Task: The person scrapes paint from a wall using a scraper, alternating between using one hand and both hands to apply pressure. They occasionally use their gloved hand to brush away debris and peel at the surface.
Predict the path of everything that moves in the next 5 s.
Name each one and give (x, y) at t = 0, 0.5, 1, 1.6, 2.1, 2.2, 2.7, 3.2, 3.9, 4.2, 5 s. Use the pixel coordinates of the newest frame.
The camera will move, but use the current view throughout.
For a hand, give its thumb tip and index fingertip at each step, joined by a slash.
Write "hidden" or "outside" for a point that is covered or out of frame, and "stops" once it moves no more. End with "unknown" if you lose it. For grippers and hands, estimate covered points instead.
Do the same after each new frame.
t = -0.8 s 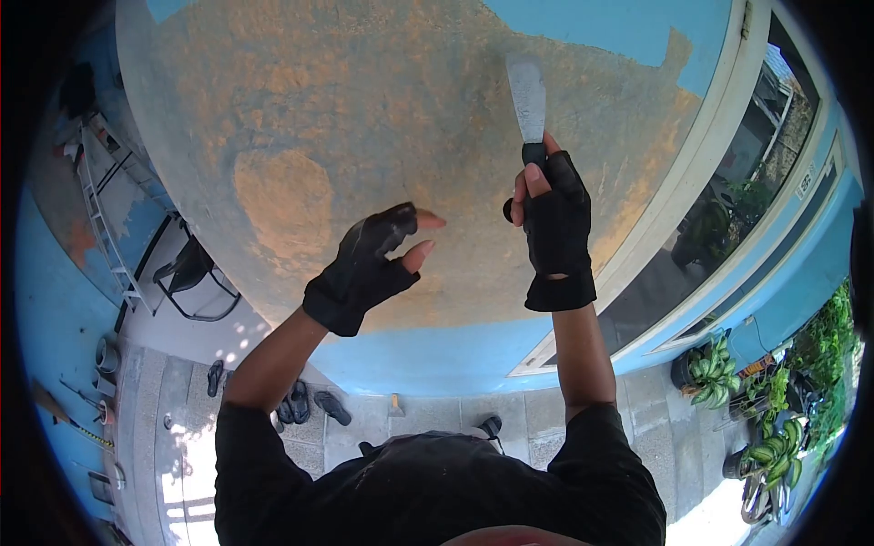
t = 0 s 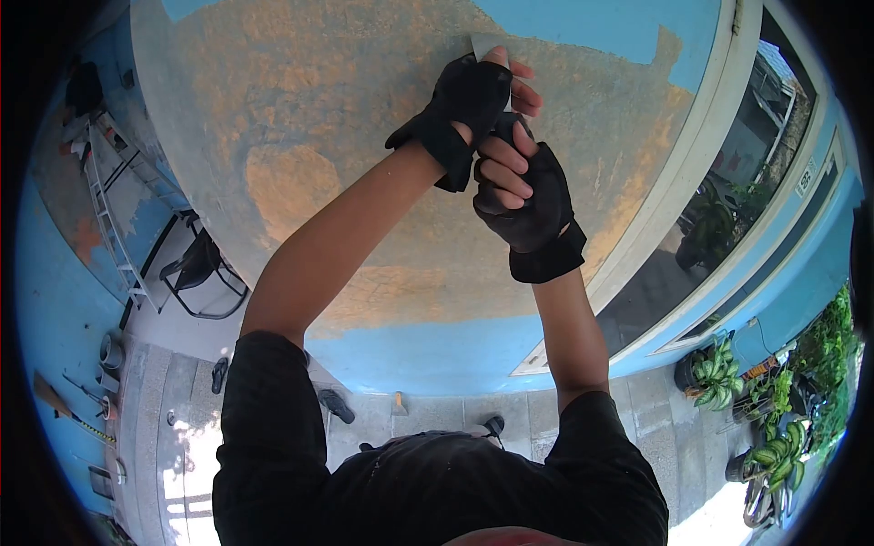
metal paint scraper with black handle: (503, 115) (509, 105) (520, 104) (521, 87) (519, 116) (521, 114) (520, 110) (518, 102) (522, 115) (525, 116) (537, 112)
left hand: (500, 48)/(527, 77) (510, 43)/(534, 64) (509, 41)/(525, 64) (511, 27)/(521, 50) (511, 52)/(522, 75) (511, 49)/(522, 72) (516, 46)/(525, 69) (513, 41)/(516, 56) (515, 48)/(526, 70) (517, 53)/(527, 74) (534, 51)/(537, 75)
right hand: (521, 124)/(512, 124) (537, 111)/(542, 119) (549, 108)/(556, 102) (552, 87)/(562, 90) (546, 118)/(556, 118) (548, 114)/(557, 116) (547, 112)/(559, 112) (548, 98)/(558, 93) (549, 116)/(560, 119) (551, 120)/(561, 114) (563, 113)/(574, 115)

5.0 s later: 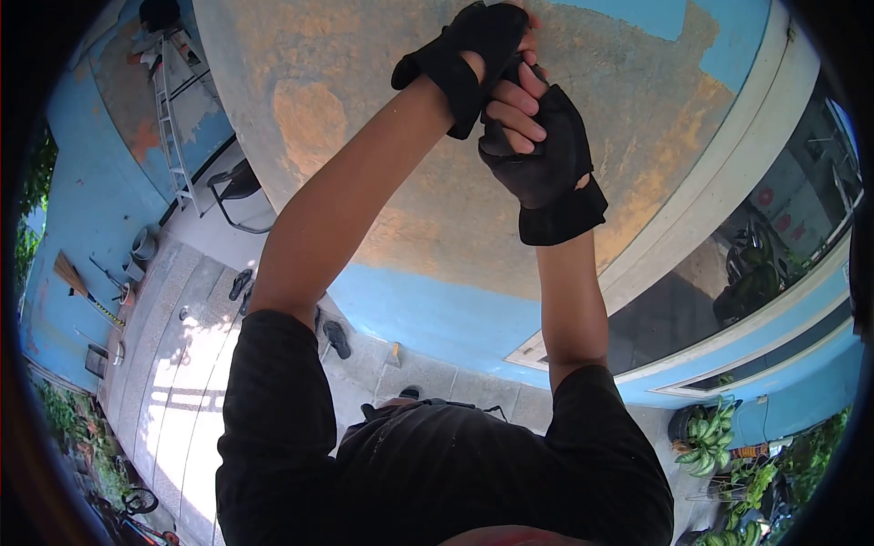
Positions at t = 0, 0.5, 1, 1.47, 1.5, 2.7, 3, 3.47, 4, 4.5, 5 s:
metal paint scraper with black handle: (511, 67) (514, 54) (508, 49) (506, 230) (499, 248) (500, 264) (582, 241) (691, 142) (738, 111) (691, 93) (678, 93)
left hand: (524, 9)/(521, 32) (527, 7)/(524, 30) outside/(522, 15) (501, 181)/(510, 196) (496, 206)/(505, 218) (425, 268)/(432, 264) (422, 267)/(429, 267) (443, 227)/(450, 229) (462, 205)/(468, 207) (541, 70)/(544, 59) (636, 40)/(658, 22)
right hand: (532, 67)/(544, 69) (536, 59)/(545, 55) (531, 51)/(543, 51) (525, 239)/(510, 237) (517, 258)/(504, 255) (500, 281)/(494, 267) (568, 259)/(578, 234) (680, 176)/(694, 134) (734, 137)/(736, 105) (697, 123)/(693, 89) (688, 136)/(683, 90)

